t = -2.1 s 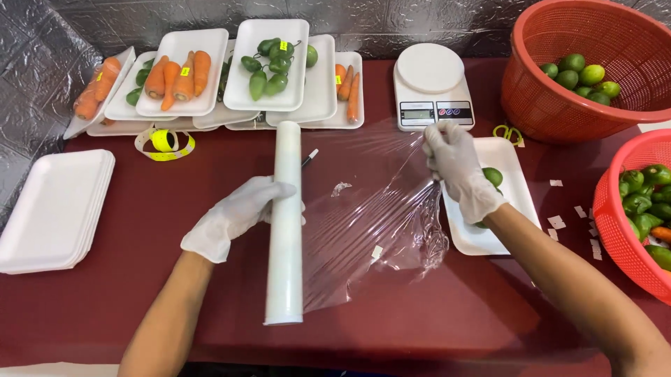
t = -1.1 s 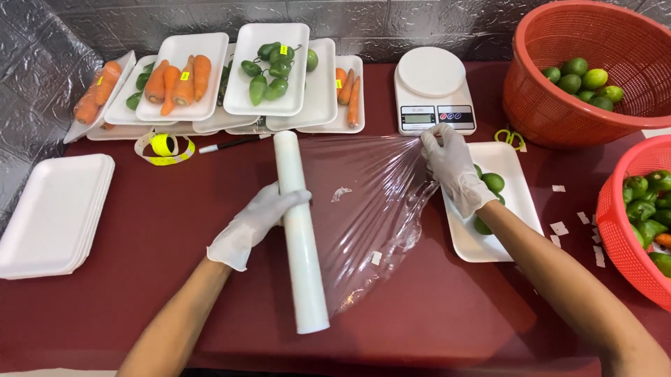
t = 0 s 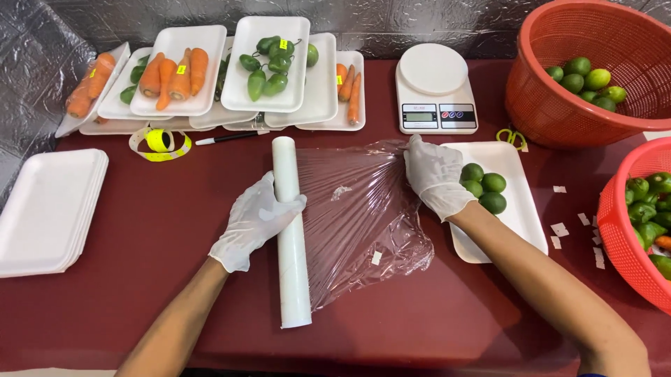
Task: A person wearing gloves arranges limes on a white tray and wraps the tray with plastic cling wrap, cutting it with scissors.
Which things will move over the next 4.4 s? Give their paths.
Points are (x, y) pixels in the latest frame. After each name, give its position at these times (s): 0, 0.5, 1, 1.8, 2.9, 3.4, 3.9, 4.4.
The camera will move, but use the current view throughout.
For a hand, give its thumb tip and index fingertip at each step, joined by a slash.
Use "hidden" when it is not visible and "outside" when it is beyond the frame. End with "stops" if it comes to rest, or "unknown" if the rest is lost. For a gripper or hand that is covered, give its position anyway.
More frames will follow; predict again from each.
white foam tray holding limes: (494, 202) (494, 202) (494, 202) (494, 202) (494, 202) (490, 203) (487, 204) (404, 216)
bunch of five green limes: (483, 188) (483, 188) (483, 188) (483, 188) (483, 188) (483, 188) (485, 197) (398, 209)
left hand: (304, 202)/(274, 175) (303, 203)/(272, 173) (303, 201)/(268, 172) (297, 205)/(262, 175) (284, 176)/(261, 169) (431, 203)/(428, 212) (439, 198)/(437, 205) (357, 217)/(354, 225)
right hand: (405, 155)/(416, 151) (403, 235)/(400, 194) (434, 284)/(417, 201) (395, 252)/(398, 166) (514, 177)/(510, 165) (533, 199)/(534, 186) (535, 203)/(533, 197) (446, 212)/(443, 210)

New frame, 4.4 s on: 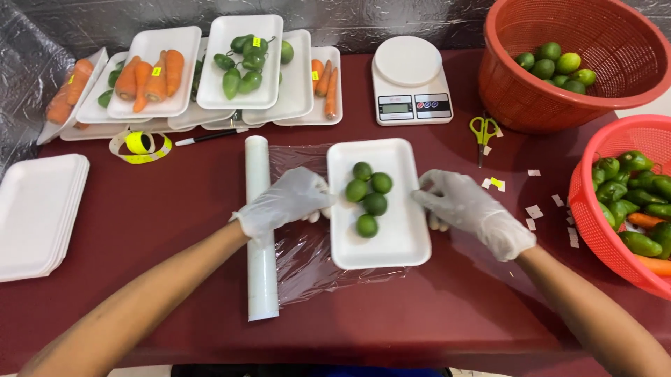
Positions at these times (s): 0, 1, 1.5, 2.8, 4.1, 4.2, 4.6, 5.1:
roll of cling wrap: (261, 228) (261, 228) (261, 228) (259, 226) (259, 227) (258, 227) (238, 221) (288, 200)
white foam tray holding limes: (377, 203) (335, 211) stops
bunch of five green limes: (369, 195) (324, 209) (324, 209) (323, 209) (320, 200) stops
left hand: (332, 205)/(330, 213) (290, 214)/(288, 227) (289, 214)/(288, 226) (280, 215)/(242, 207) (269, 215)/(234, 180) (267, 215)/(234, 181) (245, 200)/(234, 188) (301, 174)/(288, 168)
right hand: (418, 196)/(417, 195) (379, 193)/(370, 162) (383, 180)/(376, 152) (318, 240)/(292, 195) (309, 218)/(299, 193) (308, 214)/(299, 193) (306, 212)/(298, 191) (303, 206)/(291, 174)

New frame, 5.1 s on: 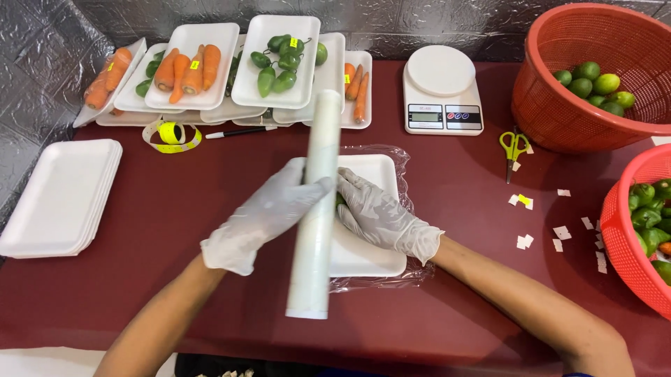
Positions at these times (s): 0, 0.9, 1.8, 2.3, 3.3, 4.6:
roll of cling wrap: (318, 202) (366, 205) (353, 201) (361, 206) (360, 205) (373, 209)
bunch of five green limes: (342, 200) (384, 207) (381, 199) (383, 205) (387, 203) (386, 199)
left hand: (338, 178)/(321, 170) (393, 190)/(367, 176) (377, 179)/(352, 165) (379, 181)/(359, 168) (379, 189)/(356, 170) (413, 201)/(370, 172)
right hand: (331, 209)/(321, 176) (383, 160)/(371, 147) (392, 176)/(386, 158) (375, 177)/(371, 163) (420, 263)/(374, 161) (404, 165)/(396, 171)

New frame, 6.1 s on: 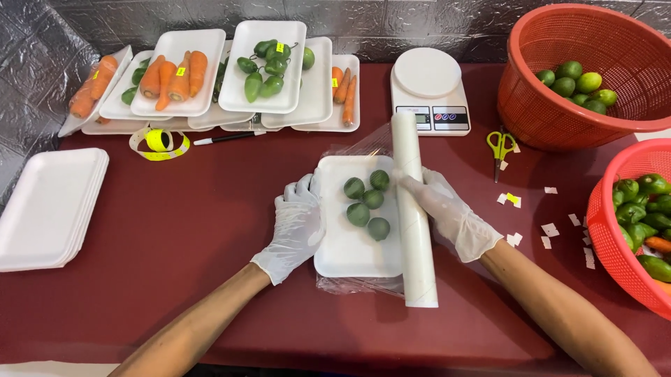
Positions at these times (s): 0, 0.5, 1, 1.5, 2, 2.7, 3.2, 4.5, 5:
roll of cling wrap: (413, 208) (435, 211) (438, 214) (428, 218) (422, 220) (419, 219) stops
left hand: (318, 210)/(316, 181) (320, 204)/(319, 180) (321, 204)/(318, 180) (324, 202)/(308, 190) (321, 200)/(304, 196) (323, 160)/(306, 144) (319, 152)/(319, 146) (352, 161)/(378, 148) (353, 155)/(378, 137)
right hand: (390, 174)/(398, 180) (409, 173)/(423, 171) (416, 183)/(432, 151) (409, 192)/(414, 157) (403, 191)/(387, 157) (395, 198)/(381, 166) (393, 196)/(381, 163) (390, 201)/(382, 159) (390, 202)/(381, 158)

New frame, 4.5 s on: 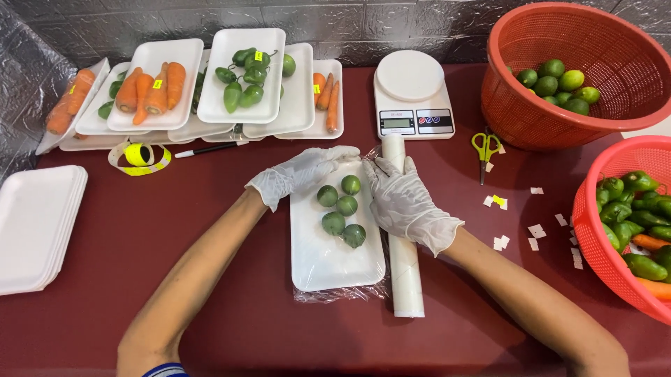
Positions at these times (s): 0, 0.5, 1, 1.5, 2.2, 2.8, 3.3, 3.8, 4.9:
left hand: (336, 169)/(362, 154) (335, 164)/(360, 144) (338, 213)/(350, 188) (279, 292)/(310, 297) (296, 330)/(313, 300) (349, 343)/(380, 291) (356, 332)/(379, 289) (382, 288)/(365, 280) (293, 173)/(292, 149)
right hand: (376, 207)/(366, 165) (376, 208)/(366, 164) (378, 206)/(365, 163) (380, 206)/(365, 165) (378, 207)/(365, 167) (383, 202)/(367, 163) (392, 201)/(402, 155) (392, 206)/(398, 157) (392, 200)/(399, 156)

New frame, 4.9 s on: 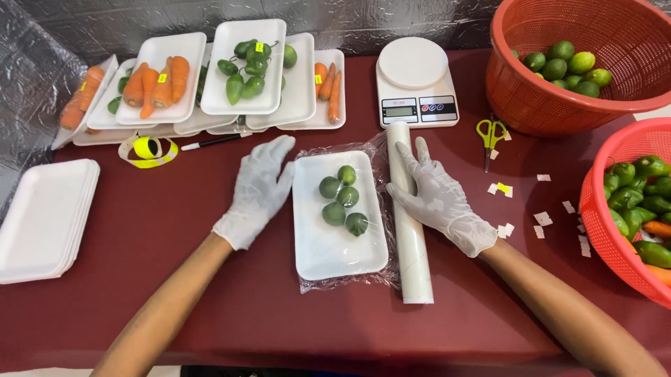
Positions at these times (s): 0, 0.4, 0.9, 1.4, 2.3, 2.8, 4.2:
left hand: (294, 164)/(292, 140) (353, 151)/(352, 132) (384, 158)/(382, 140) (381, 166)/(387, 140) (373, 161)/(387, 134) (346, 157)/(346, 151) (292, 183)/(294, 177)
right hand: (393, 190)/(399, 145) (398, 188)/(403, 145) (396, 188)/(402, 145) (394, 186)/(401, 143) (394, 185)/(402, 141) (394, 185)/(402, 142) (389, 211)/(400, 164)

